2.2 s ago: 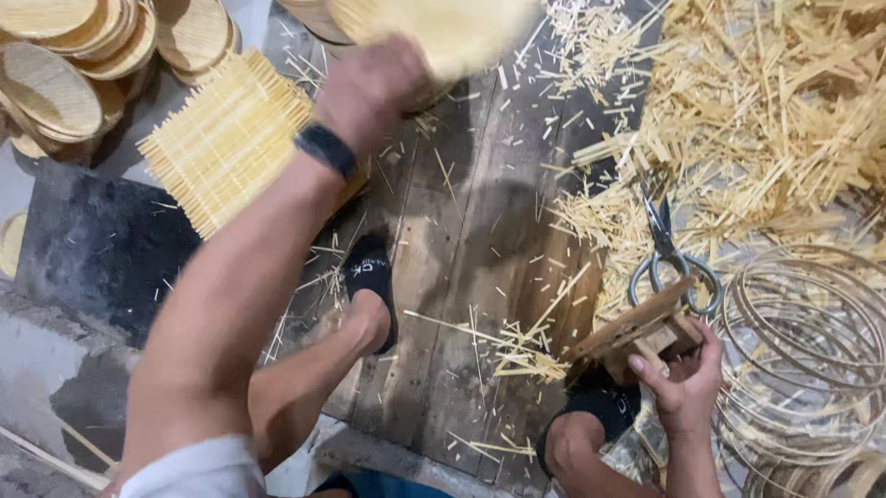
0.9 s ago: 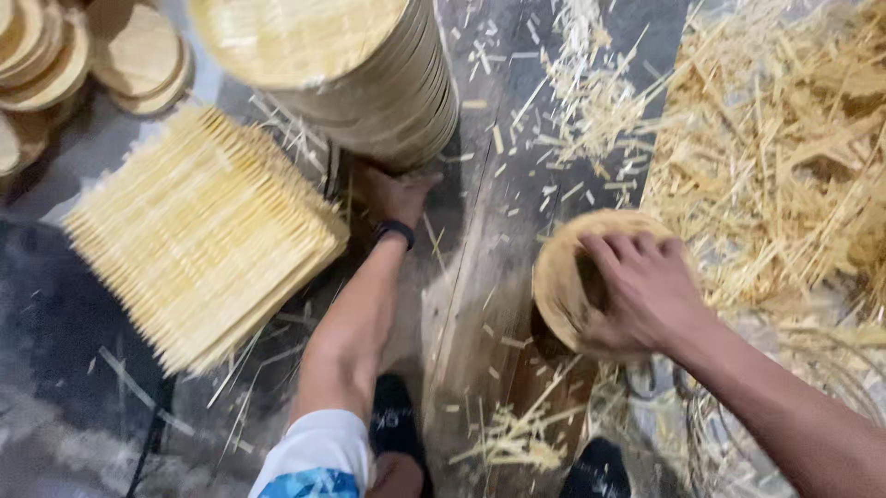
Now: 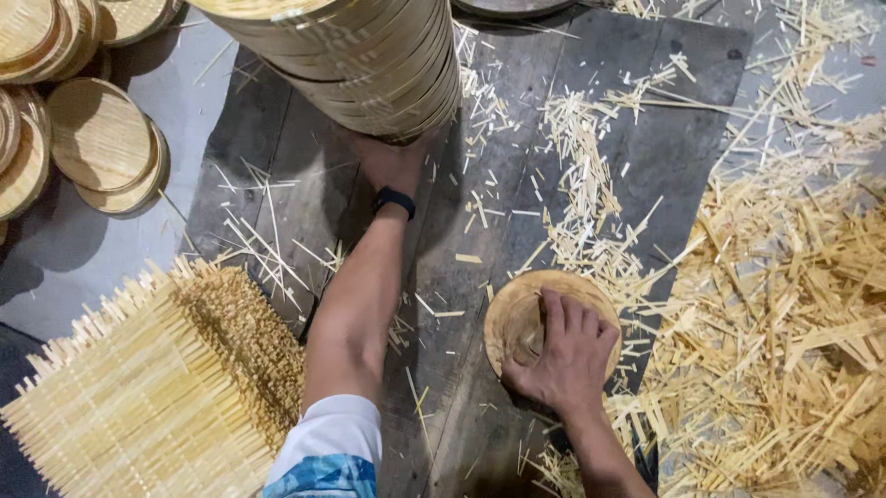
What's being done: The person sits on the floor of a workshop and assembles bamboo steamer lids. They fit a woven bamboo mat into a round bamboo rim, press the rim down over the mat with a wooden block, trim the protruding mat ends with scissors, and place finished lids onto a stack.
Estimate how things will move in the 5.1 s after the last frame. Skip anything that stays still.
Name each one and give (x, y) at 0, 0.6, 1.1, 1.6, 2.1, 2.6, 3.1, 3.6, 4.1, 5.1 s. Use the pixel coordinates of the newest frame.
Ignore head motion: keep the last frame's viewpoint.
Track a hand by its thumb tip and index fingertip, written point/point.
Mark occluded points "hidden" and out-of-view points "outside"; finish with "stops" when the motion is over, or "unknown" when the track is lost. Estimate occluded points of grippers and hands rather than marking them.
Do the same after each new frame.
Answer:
tall stack of bamboo lids: (363, 66) (373, 48) (386, 52) (387, 101) stops
round wooden mold with block handle: (543, 329) (544, 330) (545, 325) (540, 313) (541, 459) (395, 425) (419, 444) (525, 469) (522, 459) hidden
woven bamboo mat: (131, 401) (131, 401) (131, 401) (131, 401) (131, 401) (131, 401) (131, 401) (131, 401) (131, 401) outside
left hand: (438, 124)/(336, 106) (442, 102)/(330, 87) (433, 114)/(357, 67) (441, 292)/(415, 255) (445, 493)/(467, 463) outside/(328, 481) outside/(348, 485) outside/(480, 478) (360, 427)/(338, 403) outside
right hand: (511, 356)/(548, 289) (513, 361)/(549, 292) (509, 351)/(550, 285) (525, 361)/(572, 294) outside outside outside outside outside outside

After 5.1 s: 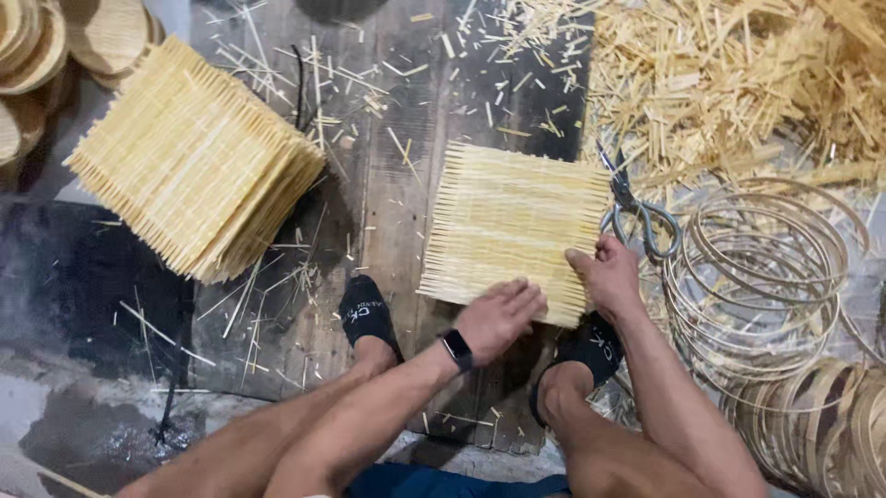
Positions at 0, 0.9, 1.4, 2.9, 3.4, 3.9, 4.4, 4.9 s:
thin bamboo rim hoop: hidden (765, 273) (769, 230) (549, 375) (532, 325) (531, 343) (526, 230) (524, 217)
left hand: (524, 324)/(543, 295) (418, 226)/(388, 205) (494, 215)/(486, 188) (478, 216)/(504, 232) (468, 194)/(466, 226) (495, 201)/(487, 229) (428, 209)/(443, 229) (423, 196)/(435, 222)
right hand: (570, 250)/(576, 240) (743, 282)/(754, 264) (803, 266)/(801, 249) (675, 239)/(655, 218) (663, 232)/(629, 248) (646, 227)/(617, 256) (655, 245)/(606, 244) (628, 262)/(588, 283)

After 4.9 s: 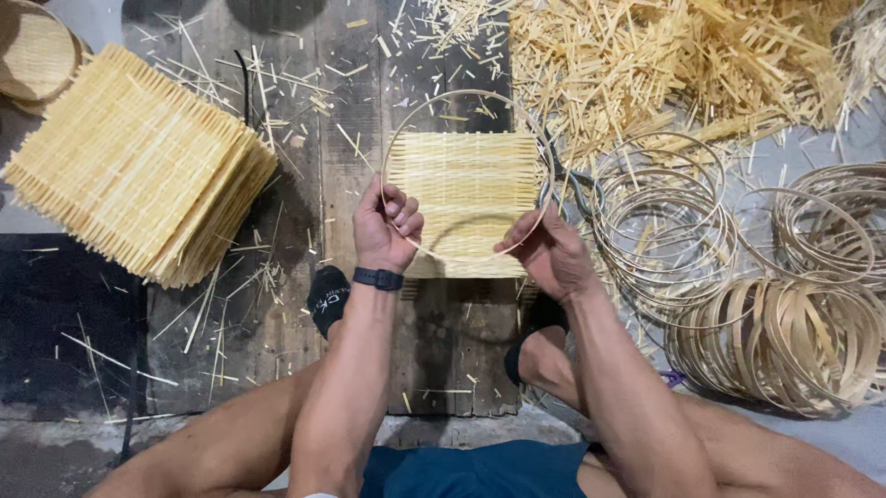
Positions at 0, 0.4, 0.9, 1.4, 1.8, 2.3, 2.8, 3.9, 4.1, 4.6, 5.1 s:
round wooden mold with block handle: hidden hidden hidden hidden hidden hidden hidden hidden hidden (455, 164) (448, 221)
woven bamboo mat: (462, 203) (462, 203) (462, 203) (462, 203) (462, 203) (462, 203) (475, 188) (466, 213) (466, 219) (504, 174) (462, 186)
thin bamboo rim hoop: (467, 177) (484, 282) (462, 207) (461, 211) (462, 214) (463, 217) (474, 205) (466, 220) (466, 223) (489, 186) (443, 220)
left hand: (375, 174)/(389, 194) (412, 189)/(429, 209) (393, 186)/(392, 191) (406, 208)/(397, 203) (409, 209)/(399, 208) (409, 213)/(402, 211) (466, 153)/(467, 148) (434, 152)/(431, 175) (433, 155)/(427, 189) (462, 225)/(464, 207) (472, 256)/(433, 201)
right hand: (557, 200)/(528, 224) (575, 174)/(573, 206) (523, 201)/(528, 191) (520, 203)/(524, 195) (518, 204)/(522, 198) (519, 205)/(525, 200) (433, 279)/(437, 230) (517, 155)/(508, 158) (597, 170)/(608, 175) (564, 289)/(561, 271) (595, 244)/(606, 229)

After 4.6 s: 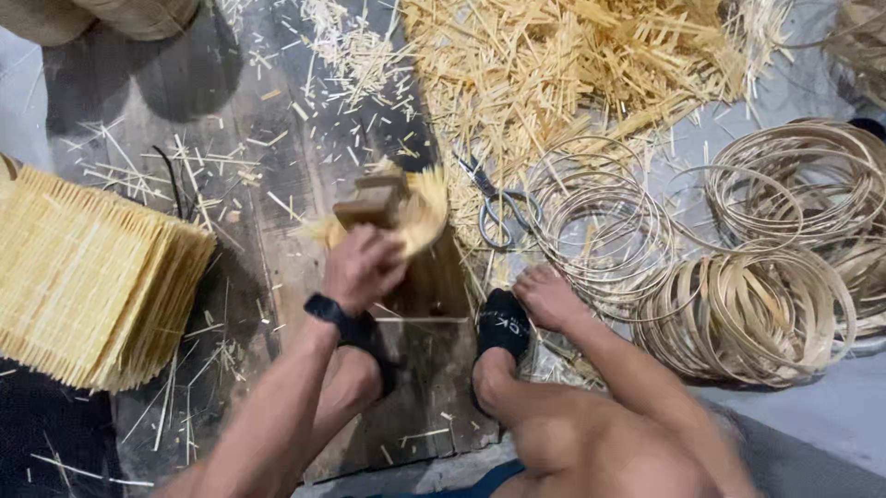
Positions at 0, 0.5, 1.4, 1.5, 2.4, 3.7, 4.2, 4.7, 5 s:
round wooden mold with block handle: (377, 208) (393, 250) (393, 227) (397, 244) (395, 249) (401, 256) stops
woven bamboo mat: (419, 210) (391, 229) (404, 211) (404, 226) stops
thin bamboo rim hoop: (415, 221) (384, 265) (410, 250) (413, 262) (410, 266) (408, 274) stops
large metal scissors: (497, 202) (497, 202) (503, 219) (499, 215) (461, 260) (473, 236) (479, 230) (457, 231) (461, 228)
left hand: (397, 263)/(394, 247) (422, 288)/(371, 244) (413, 276)/(407, 225) (416, 278)/(417, 228) (423, 286)/(383, 227) (425, 314)/(418, 236) (412, 289)/(416, 232) (407, 290)/(433, 249) (435, 291)/(374, 242)
right hand: (520, 302)/(514, 284) (541, 251)/(549, 234) (508, 247)/(515, 237) (501, 246)/(502, 243) (454, 274)/(460, 292) (491, 242)/(503, 231) (495, 244)/(510, 224) (490, 240)/(495, 218) (487, 245)/(499, 217)

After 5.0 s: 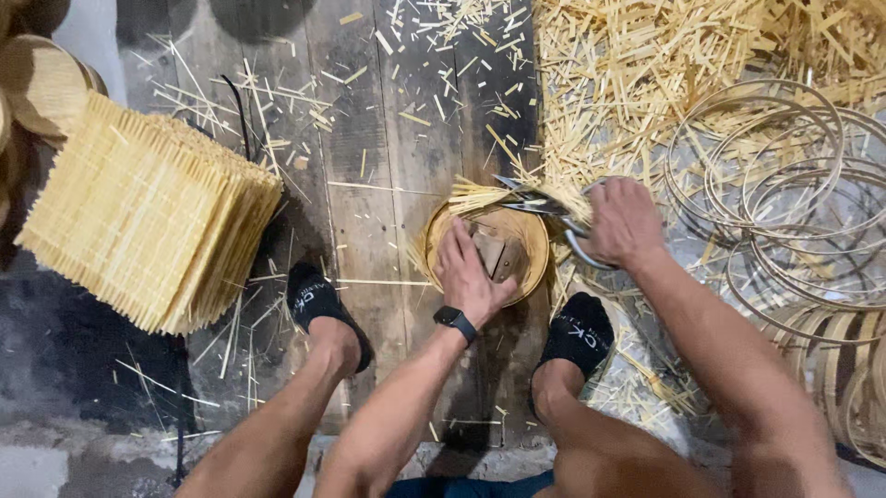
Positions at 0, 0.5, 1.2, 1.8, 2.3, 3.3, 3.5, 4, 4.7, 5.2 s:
round wooden mold with block handle: (490, 252) (487, 252) (492, 247) (490, 251) (491, 256) (497, 269) (497, 269) (497, 269) (498, 247) (491, 238)
woven bamboo mat: (487, 208) (487, 206) (488, 199) (484, 201) (485, 207) (486, 215) (511, 224) (507, 219) (499, 296) (492, 289)
thin bamboo rim hoop: (486, 249) (484, 250) (487, 250) (483, 252) (486, 257) (478, 264) (499, 271) (499, 269) (498, 250) (490, 237)
large metal scissors: (556, 212) (555, 213) (562, 216) (565, 217) (552, 217) (614, 210) stops
left hand: (512, 280)/(454, 216) (488, 291)/(481, 213) (510, 280)/(477, 207) (492, 292)/(493, 216) (523, 276)/(507, 216) (459, 209)/(447, 207) (497, 210)/(488, 206) (485, 204)/(478, 197) (448, 259)/(455, 254) (456, 274)/(460, 266)
right hand: (581, 233)/(604, 201) (581, 226)/(602, 218) (587, 229)/(605, 209) (583, 225)/(601, 211) (570, 232)/(593, 201) (601, 243)/(645, 209) (543, 249)/(552, 237) (540, 253)/(555, 244) (552, 267)/(542, 271) (538, 271)/(549, 269)

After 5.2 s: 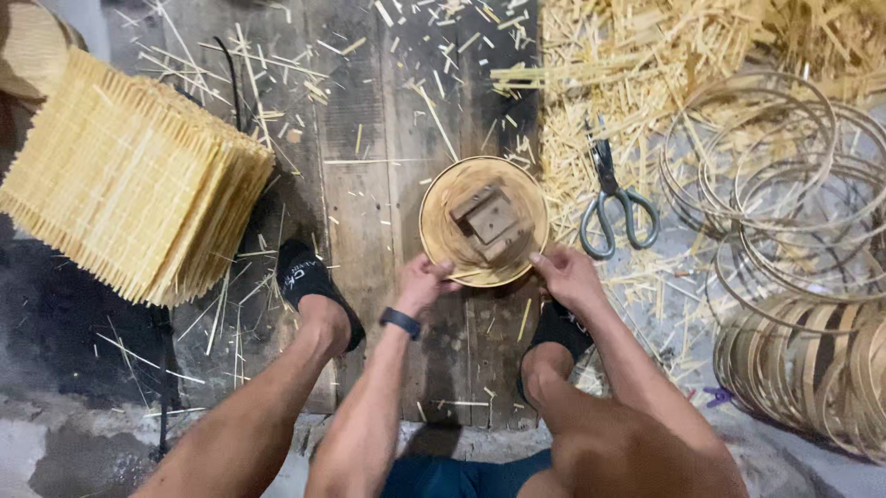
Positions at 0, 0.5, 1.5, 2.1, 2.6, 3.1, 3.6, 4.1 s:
round wooden mold with block handle: (486, 220) (467, 248) (641, 216) (636, 255) (523, 221) (476, 199) (476, 199) hidden
woven bamboo mat: (485, 273) (475, 194) (464, 238) (336, 5) outside stops
thin bamboo rim hoop: (485, 221) (476, 245) (466, 242) (335, 5) outside stops
woven bamboo mat: (118, 174) (118, 174) (118, 174) (118, 174) (118, 174) (105, 151) (23, 101) (473, 211)
left hand: (448, 257)/(453, 250) (405, 203)/(428, 209) (530, 277)/(516, 245) (358, 87)/(368, 64) (463, 187)/(471, 180) (208, 181)/(144, 147) (123, 177)/(94, 146) (416, 224)/(401, 219)
right hand: (531, 256)/(541, 255) (454, 263)/(465, 212) (642, 227)/(692, 188) (636, 275)/(676, 230) (602, 211)/(563, 198) (549, 229)/(538, 238) (566, 230)/(549, 233) (537, 219)/(543, 212)

